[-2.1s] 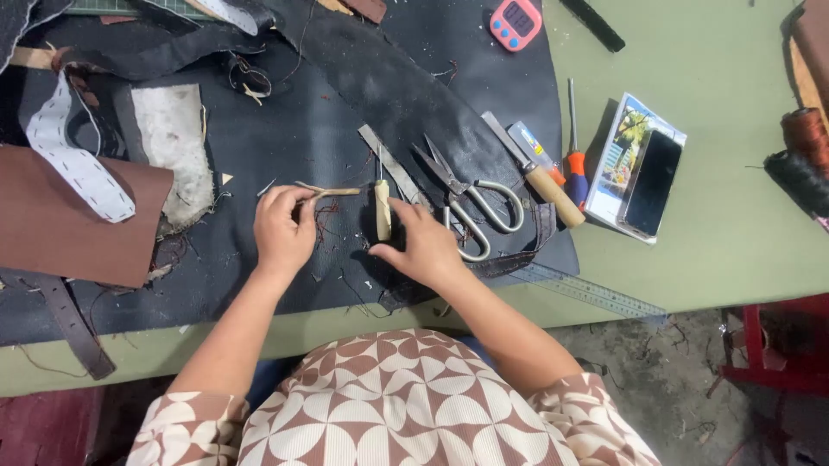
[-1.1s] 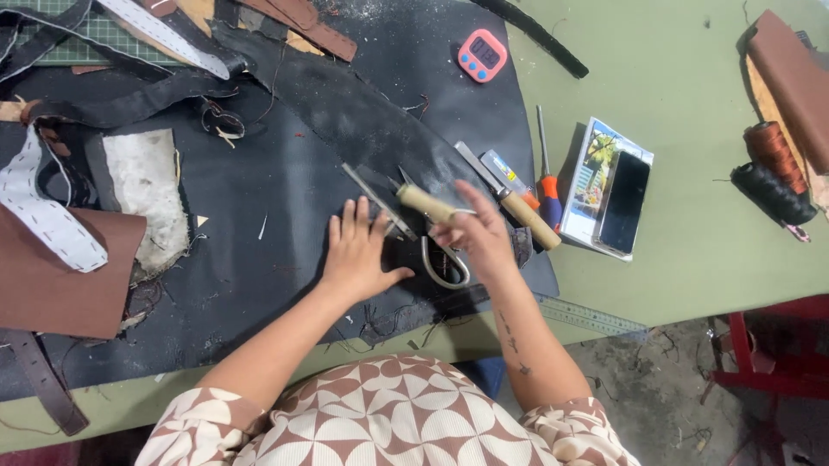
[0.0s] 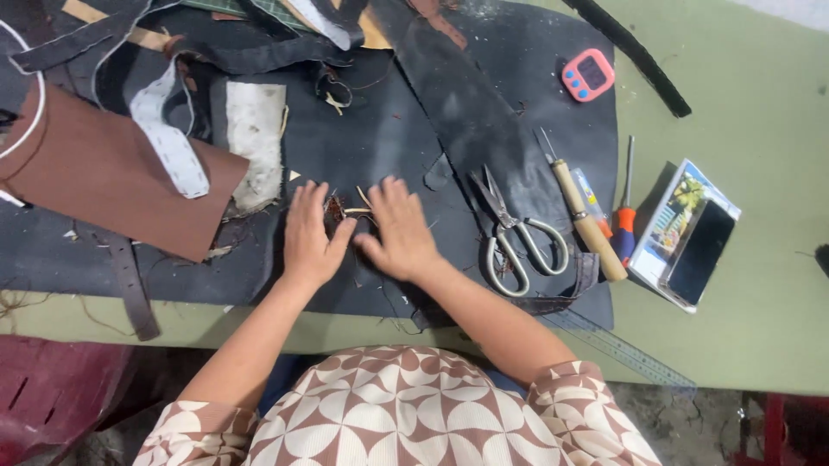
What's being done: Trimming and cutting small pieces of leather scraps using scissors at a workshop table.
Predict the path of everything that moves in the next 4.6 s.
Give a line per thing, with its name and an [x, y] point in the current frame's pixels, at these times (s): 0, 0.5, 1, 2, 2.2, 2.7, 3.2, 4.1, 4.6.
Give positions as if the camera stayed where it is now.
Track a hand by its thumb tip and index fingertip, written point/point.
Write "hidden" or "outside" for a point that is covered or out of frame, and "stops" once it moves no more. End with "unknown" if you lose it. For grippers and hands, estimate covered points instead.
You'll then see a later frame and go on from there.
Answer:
small gray leather strip: [438, 172] [438, 172] hidden hidden [441, 160] [536, 157] stops
bunch of thread and leather trimmings: [345, 211] [328, 226] [332, 233] [364, 238] [364, 240] [361, 230] [398, 244] [412, 251] [445, 258]
dark stitched strap with white lining: [576, 287] [576, 287] [576, 287] [576, 287] [576, 287] [576, 287] [576, 287] [504, 256] [528, 245]
brown leather sheet: [123, 175] [105, 169] [77, 154] [155, 172] stops
left hand: [352, 220]/[324, 185] [280, 229]/[243, 201] [225, 184]/[219, 164] [375, 246]/[346, 198] [375, 246]/[345, 200] [352, 237]/[317, 189] [410, 269]/[385, 217] [418, 272]/[405, 228] [463, 283]/[447, 214]
right hand: [357, 240]/[372, 188] [340, 231]/[356, 171] [390, 204]/[418, 155] [429, 182]/[435, 158] [450, 148]/[449, 150] [516, 218]/[570, 180] [390, 306]/[412, 243] [494, 281]/[509, 246] [558, 232]/[565, 215]

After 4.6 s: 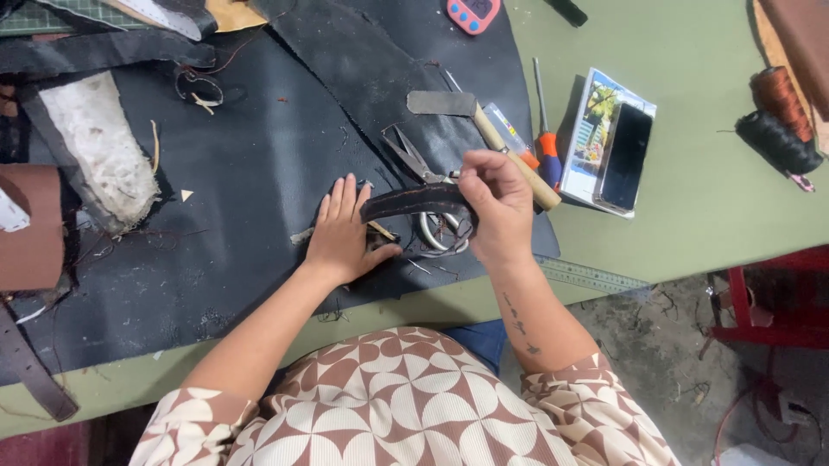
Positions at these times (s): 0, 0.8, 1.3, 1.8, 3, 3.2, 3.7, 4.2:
metal scissors: [434, 184] [439, 182] [436, 189] [479, 196] [480, 155] stops
bunch of thread and leather trimmings: [376, 233] [329, 239] [327, 237] [328, 236] [348, 232] [348, 232] [289, 245] [282, 240]
dark stitched strap with white lining: [421, 199] [457, 227] [523, 229] stops
left hand: [402, 253]/[366, 187] [426, 245]/[416, 193] [418, 238]/[409, 201] [420, 227]/[402, 186] [323, 242]/[296, 202] [318, 243]/[287, 202] [258, 240]/[233, 196] [256, 238]/[230, 198]
right hand: [461, 176]/[466, 157] [440, 241]/[460, 213] [457, 223]/[462, 216] [491, 217]/[483, 189] [472, 188]/[489, 165] [361, 271]/[385, 198] [289, 232]/[280, 184] [294, 278]/[282, 210]

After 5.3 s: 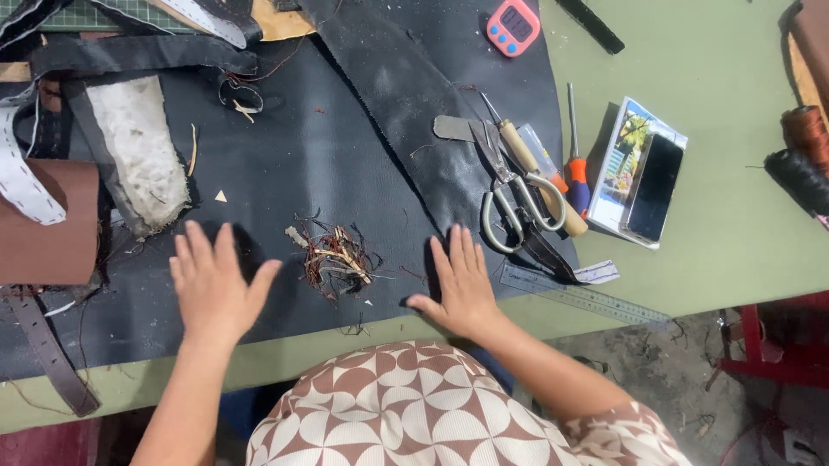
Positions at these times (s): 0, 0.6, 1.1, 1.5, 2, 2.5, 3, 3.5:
bunch of thread and leather trimmings: [337, 256] [320, 257] [328, 269] [335, 285] [321, 272] [389, 227] [366, 241] [350, 258]
left hand: [273, 266]/[222, 227] [295, 266]/[291, 228] [263, 271]/[239, 230] [270, 266]/[248, 228] [275, 259]/[257, 230] [355, 275]/[324, 229] [322, 254]/[327, 237] [432, 269]/[402, 215]
right hand: [404, 303]/[433, 239] [312, 291]/[309, 206] [311, 296]/[277, 235] [341, 325]/[322, 285] [323, 254]/[325, 249] [380, 192]/[380, 198] [408, 216]/[392, 204] [478, 224]/[465, 213]

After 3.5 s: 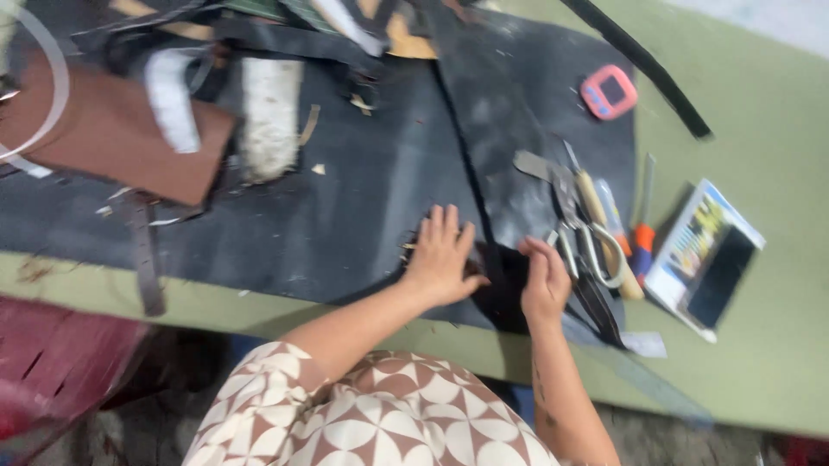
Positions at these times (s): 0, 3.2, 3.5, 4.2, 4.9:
metal scissors: [575, 227] [575, 227] [575, 227] [562, 232] [582, 248]
right hand: [539, 252]/[528, 239] [518, 256]/[515, 253] [541, 266]/[555, 259] [565, 286]/[587, 270] [572, 251]/[588, 240]

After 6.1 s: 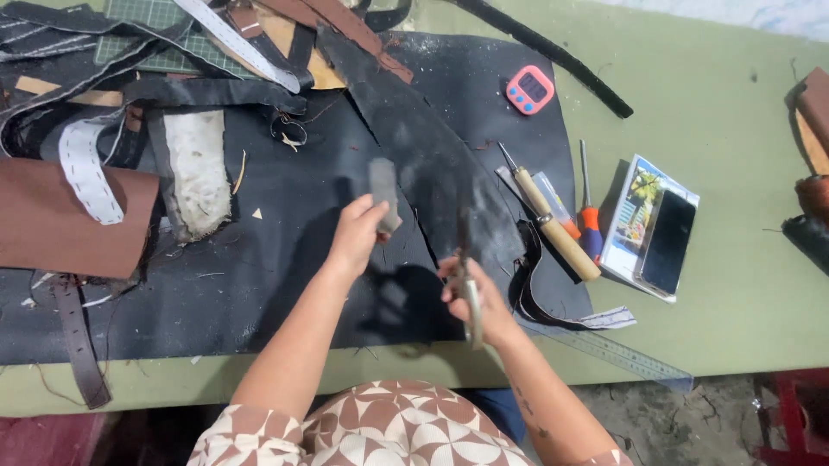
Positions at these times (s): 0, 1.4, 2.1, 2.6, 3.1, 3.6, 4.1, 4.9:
metal scissors: [466, 274] [395, 254] [401, 253] [402, 252] [402, 260] [403, 257] stops
small gray leather strip: [383, 194] [333, 160] [343, 163] [343, 163] [341, 167] [341, 173] [340, 175] [363, 187]
left hand: [386, 205]/[391, 206] [358, 191]/[360, 188] [369, 195]/[366, 195] [369, 195]/[367, 194] [368, 196]/[365, 192] [358, 185]/[360, 188] [349, 186]/[358, 189] [372, 202]/[375, 217]
right hand: [451, 307]/[445, 264] [410, 283]/[384, 271] [414, 281]/[392, 269] [414, 284]/[397, 274] [408, 283]/[400, 280] [398, 278]/[397, 280] [374, 304]/[390, 257] [425, 292]/[382, 261]

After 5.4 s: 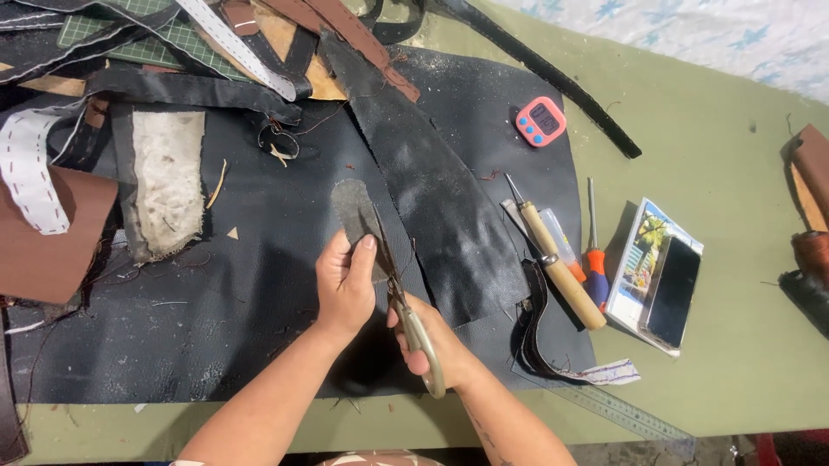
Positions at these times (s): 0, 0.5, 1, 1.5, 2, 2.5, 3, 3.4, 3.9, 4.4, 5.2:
metal scissors: [402, 303] [399, 303] [399, 300] [391, 300] [394, 304] [411, 300] [411, 297] [462, 263] [489, 253] [481, 256] [444, 265]
small gray leather strip: [360, 228] [359, 227] [358, 228] [346, 235] [354, 242] [385, 259] [383, 257] [391, 245] [414, 266] [429, 307] [358, 208]
left hand: [368, 239]/[374, 254] [367, 240]/[366, 264] [366, 240]/[377, 250] [342, 210]/[354, 226] [350, 220]/[358, 239] [389, 231]/[392, 257] [379, 239]/[381, 263] [390, 244]/[385, 245] [381, 234]/[392, 240] [410, 312]/[419, 311] [372, 229]/[375, 231]
right hand: [427, 363]/[397, 327] [413, 345]/[395, 329] [396, 324]/[401, 332] [375, 325]/[381, 318] [412, 361]/[370, 310] [425, 351]/[386, 294] [400, 306]/[397, 320] [428, 274]/[427, 271] [454, 271]/[461, 255] [448, 275]/[454, 254] [420, 290]/[435, 255]

